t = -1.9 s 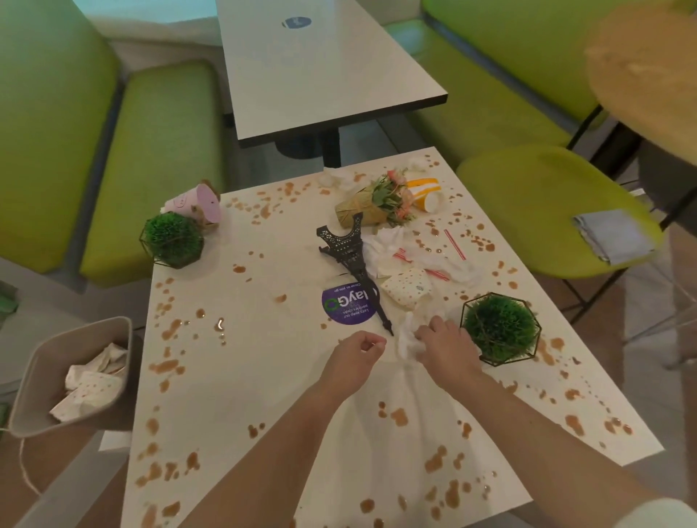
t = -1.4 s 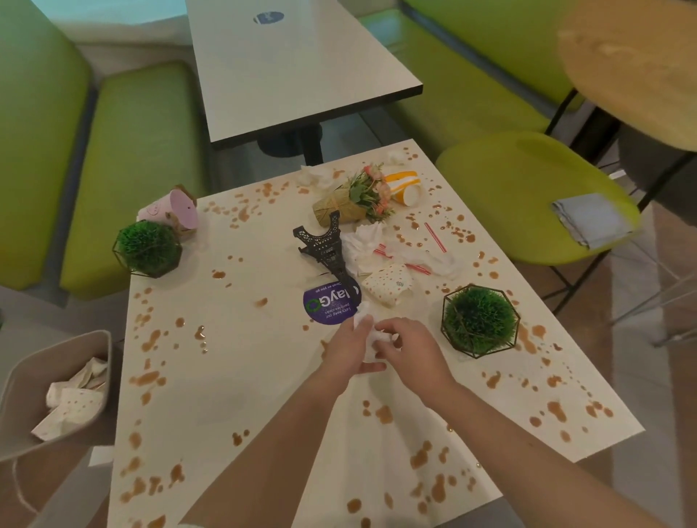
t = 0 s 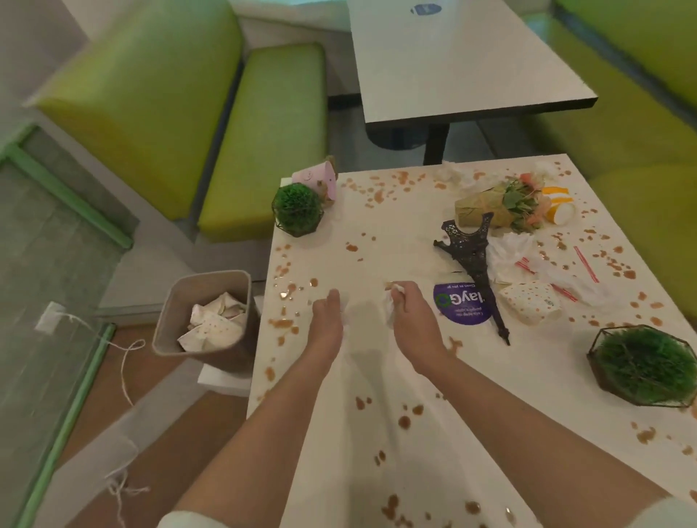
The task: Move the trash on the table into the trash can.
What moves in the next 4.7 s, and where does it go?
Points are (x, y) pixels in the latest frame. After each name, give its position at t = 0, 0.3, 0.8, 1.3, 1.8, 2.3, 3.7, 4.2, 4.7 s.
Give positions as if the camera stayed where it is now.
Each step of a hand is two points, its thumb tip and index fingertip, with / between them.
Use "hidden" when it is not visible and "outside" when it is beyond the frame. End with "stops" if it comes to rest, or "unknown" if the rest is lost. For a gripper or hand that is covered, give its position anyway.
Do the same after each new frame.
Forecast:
crumpled white tissue: (343, 316) (256, 313) (202, 307) (186, 299) stops
crumpled white tissue: (390, 305) (311, 308) (234, 297) (227, 305) (225, 296) stops
flattened polka-dot paper cup: (530, 300) (530, 300) (530, 300) (530, 300) (530, 300) (530, 300) (503, 278) (389, 275) (255, 295)
left hand: (334, 291)/(342, 304) (227, 314)/(246, 297) (174, 301)/(173, 294) (182, 296)/(189, 295) (294, 276)/(298, 279) (438, 278)/(435, 285) (536, 276)/(496, 275) (399, 280)/(370, 281) (233, 305)/(227, 307)
right hand: (397, 287)/(387, 290) (305, 286)/(289, 292) (215, 287)/(218, 281) (216, 293)/(213, 284) (319, 279)/(319, 283) (472, 282)/(469, 285) (530, 283)/(534, 275) (408, 282)/(409, 279) (247, 295)/(258, 291)

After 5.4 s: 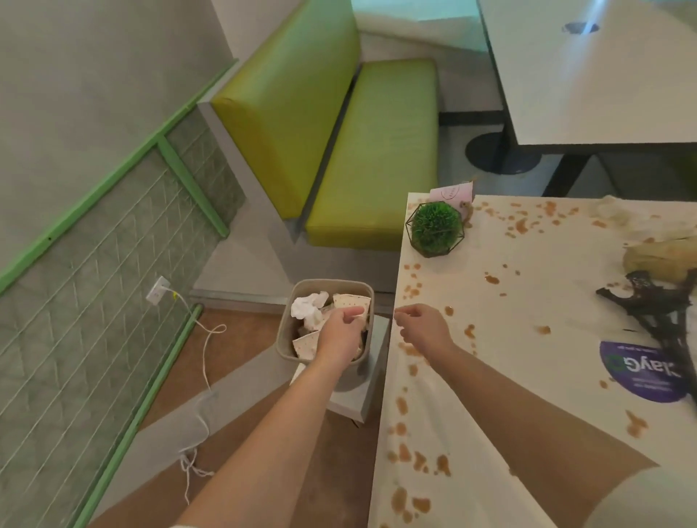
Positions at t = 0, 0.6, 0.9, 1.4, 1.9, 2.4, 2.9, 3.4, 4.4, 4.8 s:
crumpled white napkin: outside outside outside outside outside outside outside outside outside (561, 363)
thin white tissue: outside outside outside outside outside outside outside outside outside (567, 350)
left hand: (359, 318)/(362, 309) (565, 308)/(565, 304) (676, 318)/(666, 320) outside outside outside outside outside outside (560, 328)/(567, 345)
right hand: (400, 311)/(396, 312) (597, 313)/(590, 320) outside outside outside outside outside outside outside (588, 345)/(578, 337)

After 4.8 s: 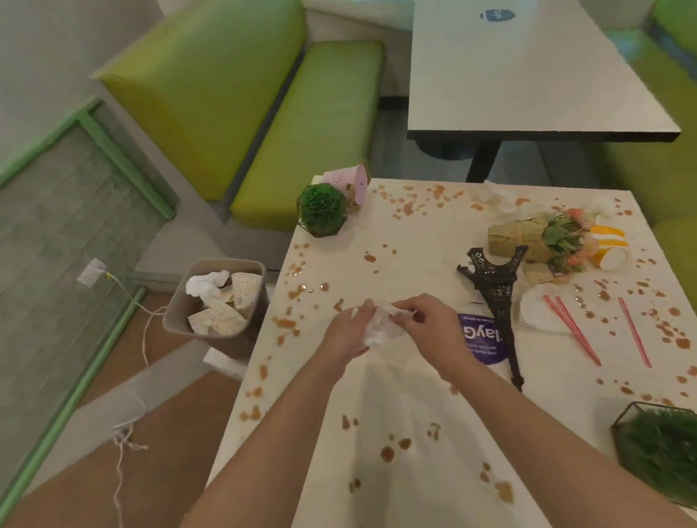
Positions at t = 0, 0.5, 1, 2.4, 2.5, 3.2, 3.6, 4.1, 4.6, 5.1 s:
crumpled white napkin: (377, 329) (211, 319) (201, 314) (210, 319) stops
thin white tissue: (392, 318) (235, 300) (234, 303) hidden hidden hidden hidden hidden hidden hidden
red straw: (567, 324) (567, 324) (567, 324) (567, 324) (567, 324) (568, 318) (572, 317) (546, 306) (438, 310) (272, 315)
red straw: (577, 330) (577, 330) (577, 330) (577, 330) (577, 330) (572, 318) (567, 319) (537, 317) (441, 323) (297, 320)
left hand: (371, 297)/(382, 313) (190, 304)/(213, 303) (194, 302)/(188, 293) (464, 302)/(458, 305) (493, 311)/(485, 314) (558, 338)/(550, 342) (559, 331)/(551, 335) (549, 301)/(535, 303) (444, 307)/(437, 304) (278, 320)/(284, 303)
right hand: (395, 312)/(390, 305) (235, 296)/(232, 295) (234, 298)/(234, 291) (490, 305)/(487, 310) (517, 311)/(516, 320) (579, 338)/(582, 346) (587, 338)/(588, 349) (551, 330)/(557, 332) (449, 307)/(447, 313) (287, 307)/(290, 313)

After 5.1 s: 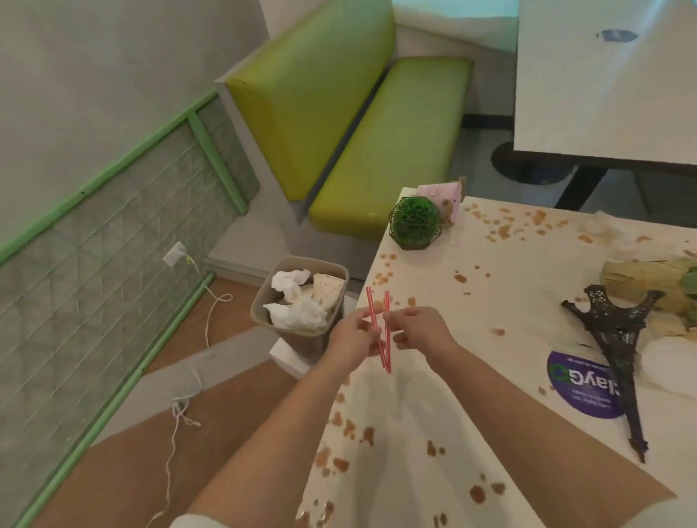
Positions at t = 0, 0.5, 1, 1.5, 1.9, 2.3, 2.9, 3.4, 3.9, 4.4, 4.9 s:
red straw: (375, 323) (280, 297) (281, 278) (309, 288) (337, 299) (373, 312) hidden hidden hidden hidden hidden
red straw: (388, 331) (316, 285) (313, 296) stops
flattened white paper cup: (670, 365) (670, 365) (670, 365) (670, 365) (670, 365) (670, 365) (677, 363) (686, 360) (574, 318) (378, 301) (306, 271)
left hand: (375, 328)/(381, 312) (286, 297)/(283, 289) (285, 277)/(279, 275) (380, 281)/(378, 286) (525, 327)/(516, 330) (647, 379)/(642, 373) (671, 378)/(648, 338) (692, 361)/(658, 337) (583, 325)/(555, 312) (380, 324)/(352, 304) (285, 310)/(279, 295)
right hand: (387, 317)/(388, 323) (303, 266)/(302, 275) (325, 278)/(323, 285) (404, 286)/(403, 292) (559, 333)/(553, 341) outside/(688, 384) outside outside (616, 332)/(611, 330) (404, 315)/(406, 312) (314, 280)/(317, 276)

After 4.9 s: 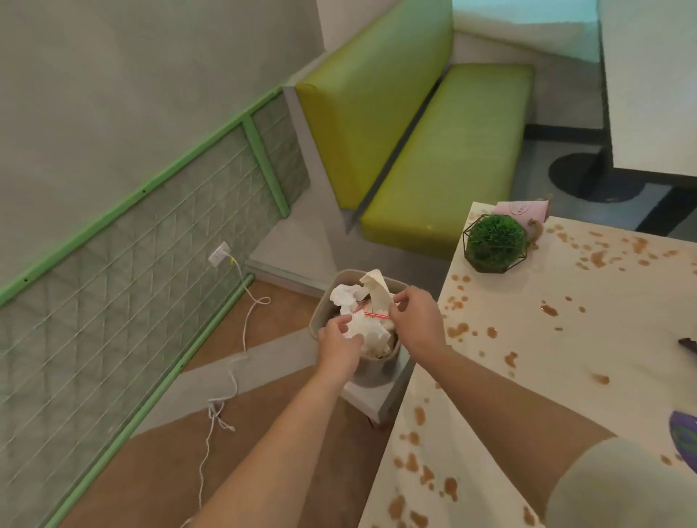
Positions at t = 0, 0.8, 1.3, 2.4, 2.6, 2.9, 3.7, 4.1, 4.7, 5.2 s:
flattened white paper cup: (377, 291) (361, 314) stops
red straw: outside outside outside outside outside outside outside outside outside (556, 365)
orange-striped paper cup: outside outside outside outside outside outside outside outside outside (650, 387)
left hand: (357, 333)/(349, 315) (543, 335)/(541, 335) outside outside outside outside outside outside outside (596, 413)/(580, 397)
right hand: (391, 303)/(394, 299) (582, 349)/(574, 355) outside outside outside outside outside outside outside (690, 425)/(684, 406)

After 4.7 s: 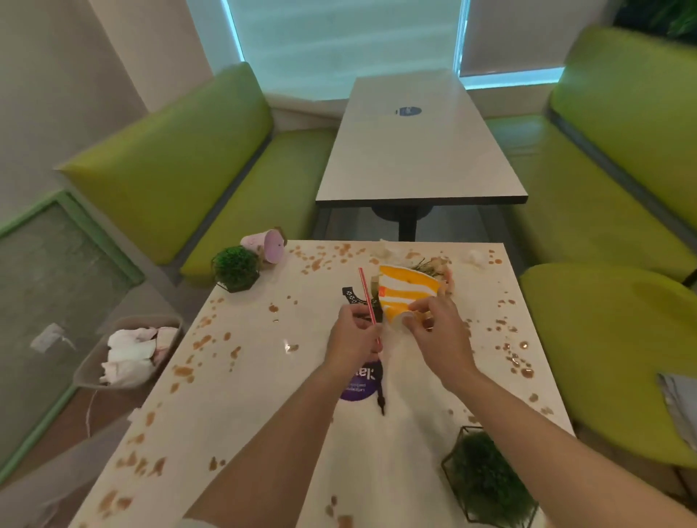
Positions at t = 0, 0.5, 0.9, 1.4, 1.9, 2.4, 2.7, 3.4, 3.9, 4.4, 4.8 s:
red straw: (368, 299) (203, 345) (138, 365) (96, 368) hidden hidden hidden hidden hidden hidden hidden
orange-striped paper cup: (406, 293) (241, 340) (177, 352) (146, 348) (121, 341) (139, 359) (137, 366) (138, 361) stops
left hand: (379, 323)/(369, 310) (198, 368)/(196, 361) (136, 386)/(132, 377) (95, 381)/(93, 374) (83, 371)/(85, 369) (88, 386)/(74, 372) (85, 388)/(71, 374) (103, 360)/(111, 353) (254, 337)/(257, 323) (366, 324)/(366, 311) (394, 267)/(395, 259)
right hand: (405, 314)/(409, 309) (238, 356)/(240, 345) (180, 363)/(176, 354) (142, 353)/(142, 345) (109, 344)/(116, 340) (118, 372)/(126, 371) (121, 378)/(129, 383) (147, 351)/(154, 345) (276, 347)/(290, 326) (399, 335)/(397, 322) (445, 269)/(439, 264)

